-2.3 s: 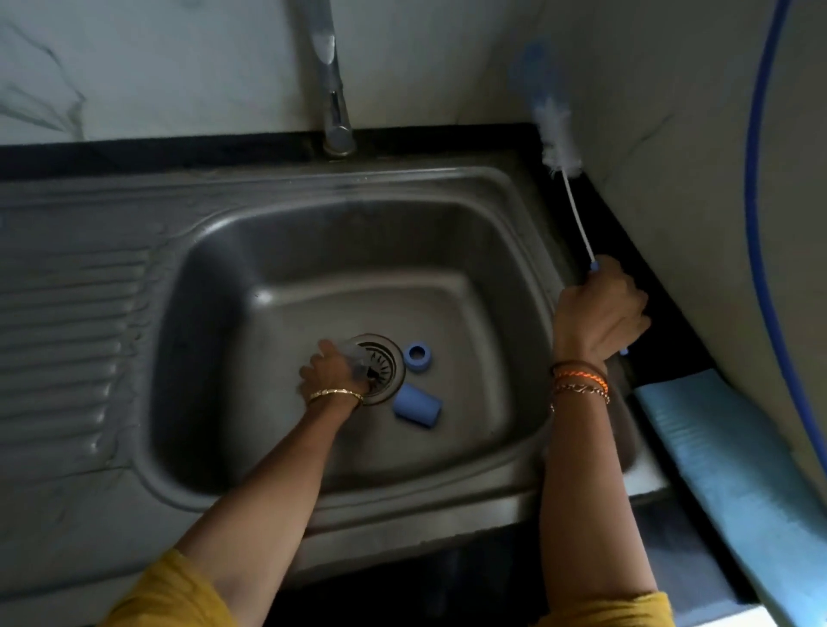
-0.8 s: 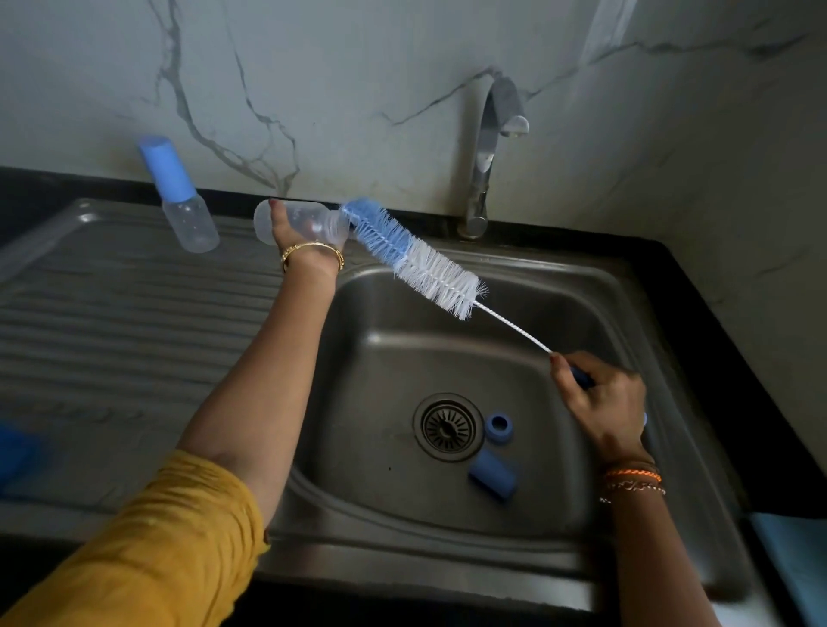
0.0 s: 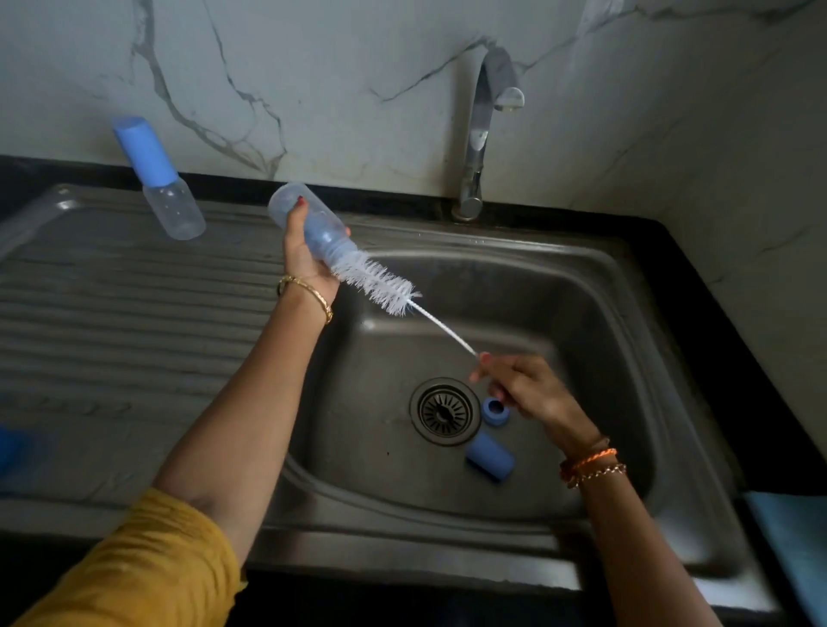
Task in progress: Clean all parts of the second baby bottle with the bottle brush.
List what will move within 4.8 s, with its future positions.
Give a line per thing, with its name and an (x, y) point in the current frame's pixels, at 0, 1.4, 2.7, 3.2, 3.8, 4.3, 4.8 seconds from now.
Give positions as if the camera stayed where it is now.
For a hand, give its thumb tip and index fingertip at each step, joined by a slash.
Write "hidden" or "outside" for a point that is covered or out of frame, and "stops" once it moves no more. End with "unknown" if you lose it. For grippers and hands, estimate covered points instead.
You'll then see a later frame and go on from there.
blue and white bottle brush: (385, 287) (392, 274) (415, 277) (396, 286) (392, 281) (398, 283) (402, 277)
clear baby bottle body: (311, 222) (313, 198) (323, 219) (311, 221) (308, 219) (314, 211) (319, 209)
left hand: (310, 203)/(327, 214) (338, 188)/(334, 189) (339, 189)/(348, 210) (324, 204)/(330, 216) (309, 190)/(331, 211) (321, 185)/(338, 203) (324, 182)/(345, 197)
right hand: (475, 356)/(470, 379) (479, 366)/(471, 384) (520, 344)/(525, 347) (490, 367)/(495, 360) (491, 353)/(498, 364) stops

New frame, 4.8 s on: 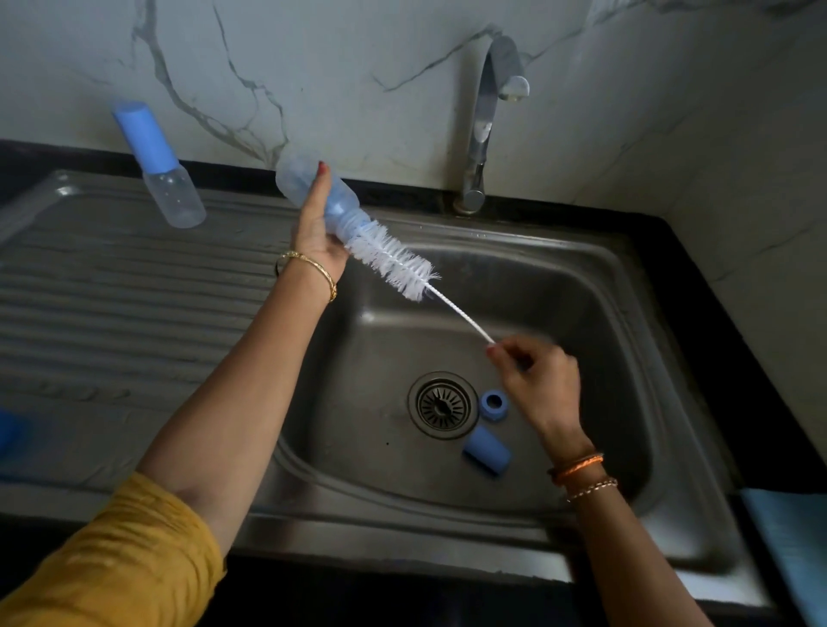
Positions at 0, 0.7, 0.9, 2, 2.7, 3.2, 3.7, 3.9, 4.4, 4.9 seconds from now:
blue and white bottle brush: (403, 268) (465, 289) (431, 249) (429, 258) (431, 269) (415, 259) (428, 262) (420, 274) (425, 276) (427, 279)
clear baby bottle body: (320, 197) (240, 207) (293, 209) (380, 291) (363, 282) (383, 294) (382, 292) (369, 296) (370, 289) (380, 305)
left hand: (326, 169)/(347, 185) (234, 181)/(249, 193) (298, 186)/(301, 196) (376, 286)/(370, 281) (370, 280)/(348, 276) (387, 286)/(370, 277) (393, 313)/(377, 284) (364, 281)/(358, 286) (390, 306)/(356, 277) (364, 281)/(361, 280)
right hand: (491, 350)/(492, 358) (543, 368)/(544, 390) (491, 350)/(475, 348) (479, 346)/(472, 362) (486, 357)/(483, 376) (466, 346)/(452, 353) (468, 353)/(453, 362) (475, 359)/(458, 369) (479, 356)/(474, 371) (485, 356)/(480, 367)

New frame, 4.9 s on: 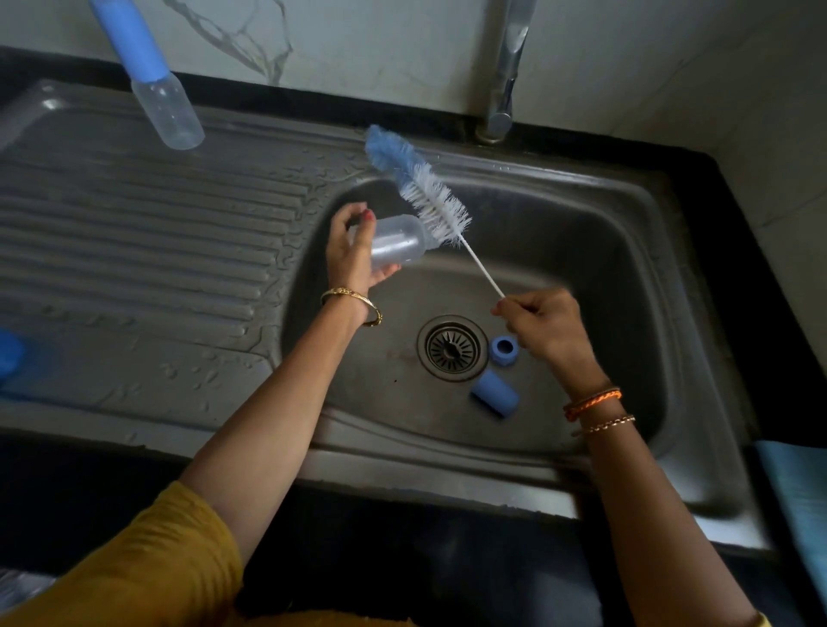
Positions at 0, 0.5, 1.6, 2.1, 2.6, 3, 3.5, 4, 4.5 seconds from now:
blue and white bottle brush: (443, 213) (439, 226) (443, 213) (473, 192) (490, 180) (458, 213) (454, 218) (479, 206) (519, 206)
clear baby bottle body: (392, 240) (383, 242) (403, 247) (400, 241) (418, 254) (400, 272) (391, 301) (404, 313) (401, 323)
left hand: (376, 213)/(372, 213) (378, 218)/(371, 235) (386, 221)/(397, 241) (371, 232)/(408, 255) (397, 239)/(405, 254) (408, 285)/(375, 272) (392, 319)/(362, 296) (414, 330)/(383, 283) (516, 349)/(515, 329)
right hand: (500, 299)/(494, 310) (503, 310)/(507, 325) (505, 295)/(501, 320) (516, 288)/(508, 308) (530, 282)/(520, 297) (516, 291)/(513, 312) (510, 294)/(506, 309) (538, 274)/(541, 307) (575, 260)/(579, 306)

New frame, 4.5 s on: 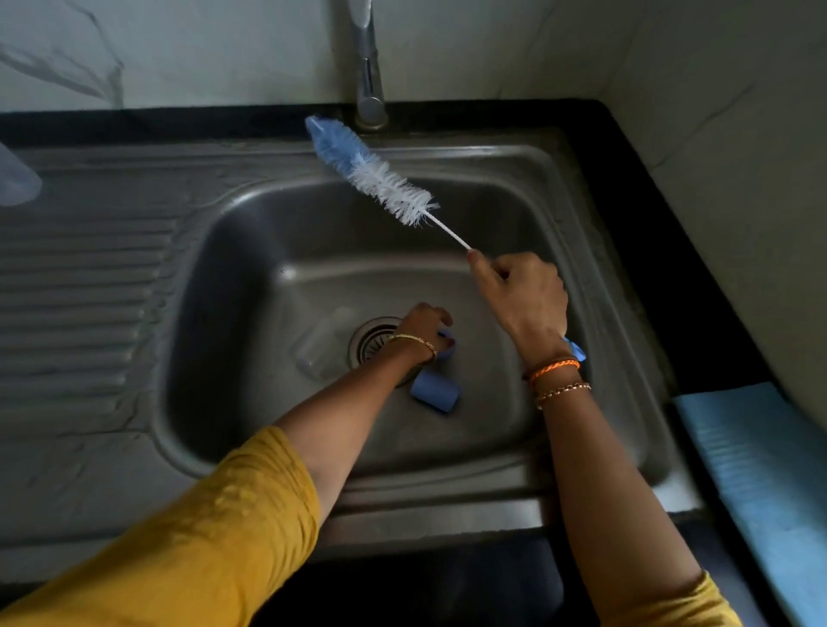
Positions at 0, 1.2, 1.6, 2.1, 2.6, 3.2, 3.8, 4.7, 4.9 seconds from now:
blue and white bottle brush: (403, 199) (318, 240) (323, 212) (317, 222) (317, 233) (319, 224) (318, 230) (361, 317) (361, 317)
blue bottle screw ring: (443, 341) (147, 165) (169, 168) (186, 169) (180, 199) (175, 181) (164, 177) (250, 228) (270, 242)
left hand: (450, 340)/(447, 319) (134, 141)/(164, 159) (145, 143)/(169, 163) (185, 155)/(186, 152) (158, 164)/(181, 176) (157, 150)/(181, 165) (152, 145)/(169, 148) (235, 200)/(252, 209) (260, 217)/(273, 219)
right hand: (472, 246)/(489, 290) (425, 278)/(454, 305) (426, 258)/(459, 291) (419, 262)/(443, 275) (427, 288)/(430, 288) (438, 267)/(442, 267) (426, 266)/(431, 296) (430, 328)/(430, 319) (469, 358)/(473, 351)

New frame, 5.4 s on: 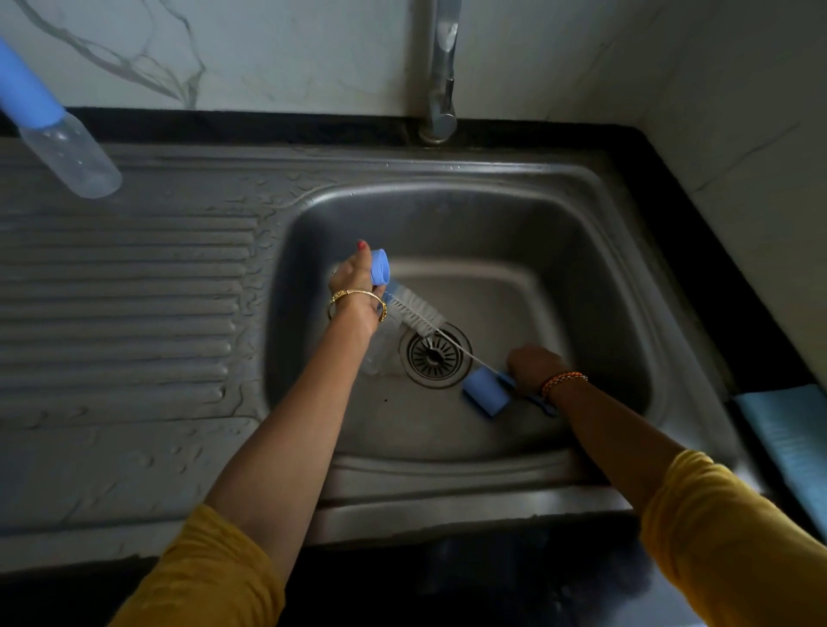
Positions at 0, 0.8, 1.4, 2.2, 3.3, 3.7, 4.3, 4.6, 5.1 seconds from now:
blue and white bottle brush: (424, 318) (435, 245) (421, 226) (383, 235) (342, 222) (344, 220) (346, 214) (394, 267) (393, 236)
blue bottle screw ring: (379, 268) (298, 187) (310, 171) (281, 142) (356, 250) (359, 251) (368, 256) (343, 248) (371, 260)
left hand: (366, 240)/(376, 256) (269, 152)/(286, 169) (297, 141)/(310, 140) (254, 107)/(271, 108) (337, 221)/(356, 227) (334, 222)/(361, 221) (337, 229)/(371, 235) (316, 222)/(351, 232) (344, 231)/(370, 249)
right hand: (504, 377)/(514, 360) (579, 288)/(592, 299) (561, 281)/(567, 300) (498, 310)/(499, 355) (429, 317)/(423, 340) (433, 331)/(438, 356) (429, 317)/(427, 332) (479, 337)/(475, 347) (480, 324)/(477, 340)

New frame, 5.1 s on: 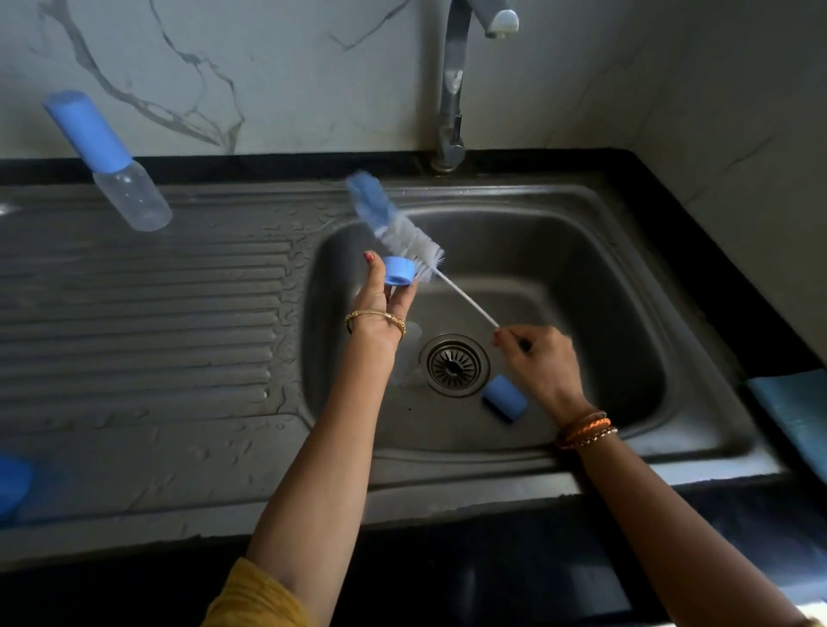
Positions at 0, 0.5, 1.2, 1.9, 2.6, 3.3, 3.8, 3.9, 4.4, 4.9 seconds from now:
blue and white bottle brush: (417, 248) (440, 236) (435, 249) (446, 232) (479, 201) (434, 249) (424, 255) (425, 252) (400, 260) (429, 231)
blue bottle screw ring: (398, 270) (390, 347) (382, 431) stops
clear bottle nipple: (415, 376) (415, 376) (415, 376) (419, 326) (423, 266) (307, 181) (308, 195) (308, 192) (312, 160) (312, 166)
left hand: (371, 249)/(394, 264) (421, 387)/(404, 377) (382, 382)/(370, 372) (424, 370)/(421, 363) (427, 266)/(410, 264) (301, 173)/(307, 171) (296, 185)/(301, 181) (294, 180)/(297, 175) (298, 149)/(304, 128) (295, 152)/(321, 164)
right hand: (498, 327)/(496, 343) (531, 294)/(526, 301) (524, 299)/(525, 316) (529, 288)/(527, 306) (548, 278)/(550, 314) (540, 295)/(548, 310) (530, 301)/(539, 310) (530, 300)/(539, 311) (487, 322)/(505, 361) (547, 283)/(548, 286)

